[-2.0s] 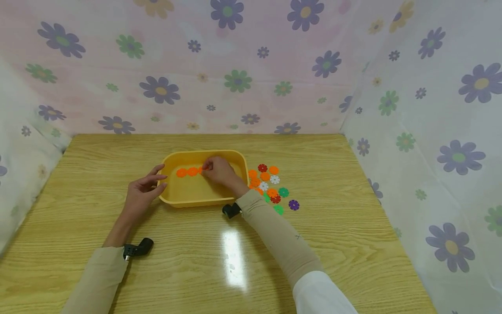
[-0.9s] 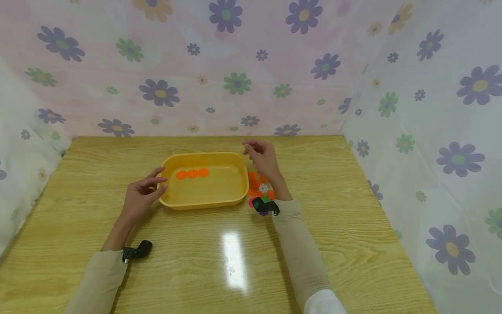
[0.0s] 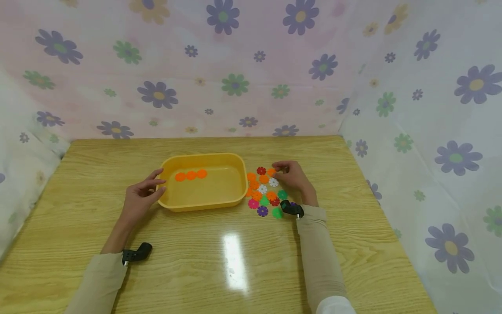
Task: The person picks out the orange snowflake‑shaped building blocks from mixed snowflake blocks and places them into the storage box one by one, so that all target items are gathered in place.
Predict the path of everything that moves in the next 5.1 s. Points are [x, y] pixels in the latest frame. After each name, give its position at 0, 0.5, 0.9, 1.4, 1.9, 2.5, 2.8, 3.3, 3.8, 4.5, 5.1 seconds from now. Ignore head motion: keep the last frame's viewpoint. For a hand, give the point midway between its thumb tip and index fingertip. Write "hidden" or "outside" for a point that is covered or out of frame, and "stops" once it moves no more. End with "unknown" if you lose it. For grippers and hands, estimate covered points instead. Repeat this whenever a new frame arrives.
orange snowflake block: [272, 173] [273, 173] [272, 173] [267, 156] [221, 164] [214, 159] [218, 155] [214, 159] [211, 162] [212, 173] [211, 173]
right hand: [277, 171] [278, 174] [279, 172] [272, 154] [228, 163] [220, 158] [225, 154] [220, 159] [215, 163] [216, 172] [215, 173]

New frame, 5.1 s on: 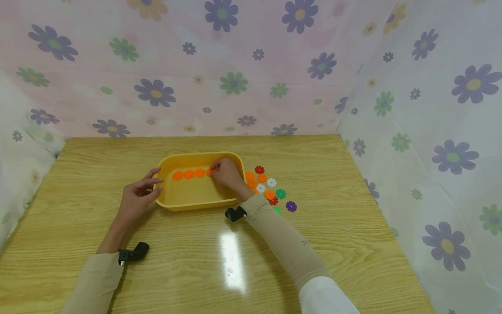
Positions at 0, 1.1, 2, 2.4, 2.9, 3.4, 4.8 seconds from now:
right hand: [213, 172] [213, 171] [212, 173] [212, 173] [213, 172] [206, 152] [272, 191]

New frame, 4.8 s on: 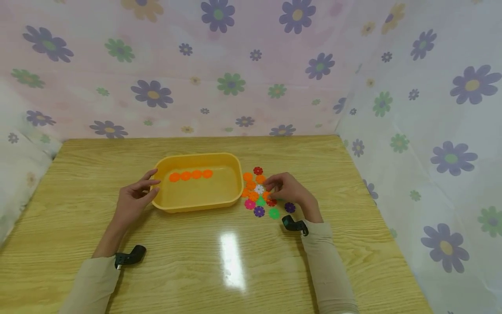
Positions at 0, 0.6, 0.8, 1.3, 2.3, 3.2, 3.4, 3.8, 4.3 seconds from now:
orange snowflake block: [267, 195] [266, 195] [266, 192] [265, 180] [244, 164] [216, 160] [210, 164] [210, 169] [212, 171]
right hand: [270, 192] [271, 195] [272, 194] [272, 178] [250, 164] [220, 161] [214, 164] [214, 169] [216, 172]

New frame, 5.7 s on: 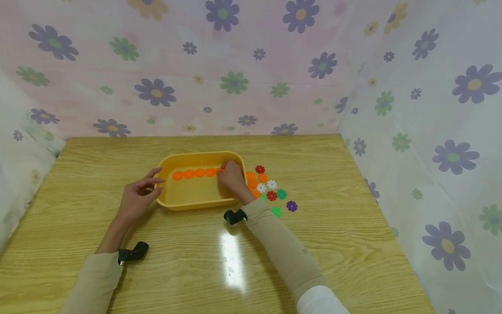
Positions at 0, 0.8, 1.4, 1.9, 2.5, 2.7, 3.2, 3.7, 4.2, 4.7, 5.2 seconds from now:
right hand: [226, 173] [227, 172] [226, 170] [218, 161] [242, 149] [254, 155] [267, 170] [265, 175] [265, 177] stops

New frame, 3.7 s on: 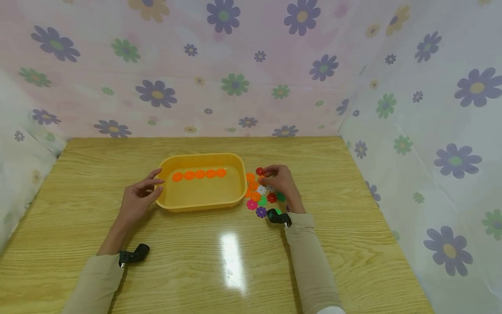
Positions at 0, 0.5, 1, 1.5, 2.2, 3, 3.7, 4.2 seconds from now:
orange snowflake block: [262, 180] [262, 180] [261, 181] [261, 182] [264, 180] [263, 169] [244, 172] [226, 176]
right hand: [265, 176] [265, 178] [266, 180] [266, 182] [268, 180] [269, 167] [250, 171] [230, 177]

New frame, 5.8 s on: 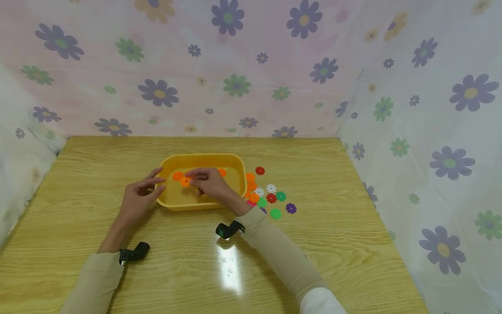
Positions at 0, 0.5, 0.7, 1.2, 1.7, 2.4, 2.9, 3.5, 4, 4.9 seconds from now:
orange snowflake block: [186, 181] [184, 180] [184, 180] [179, 187] stops
right hand: [190, 180] [188, 179] [188, 180] [183, 185] [182, 187] [181, 188] [181, 187] [182, 186] [181, 187] [183, 170]

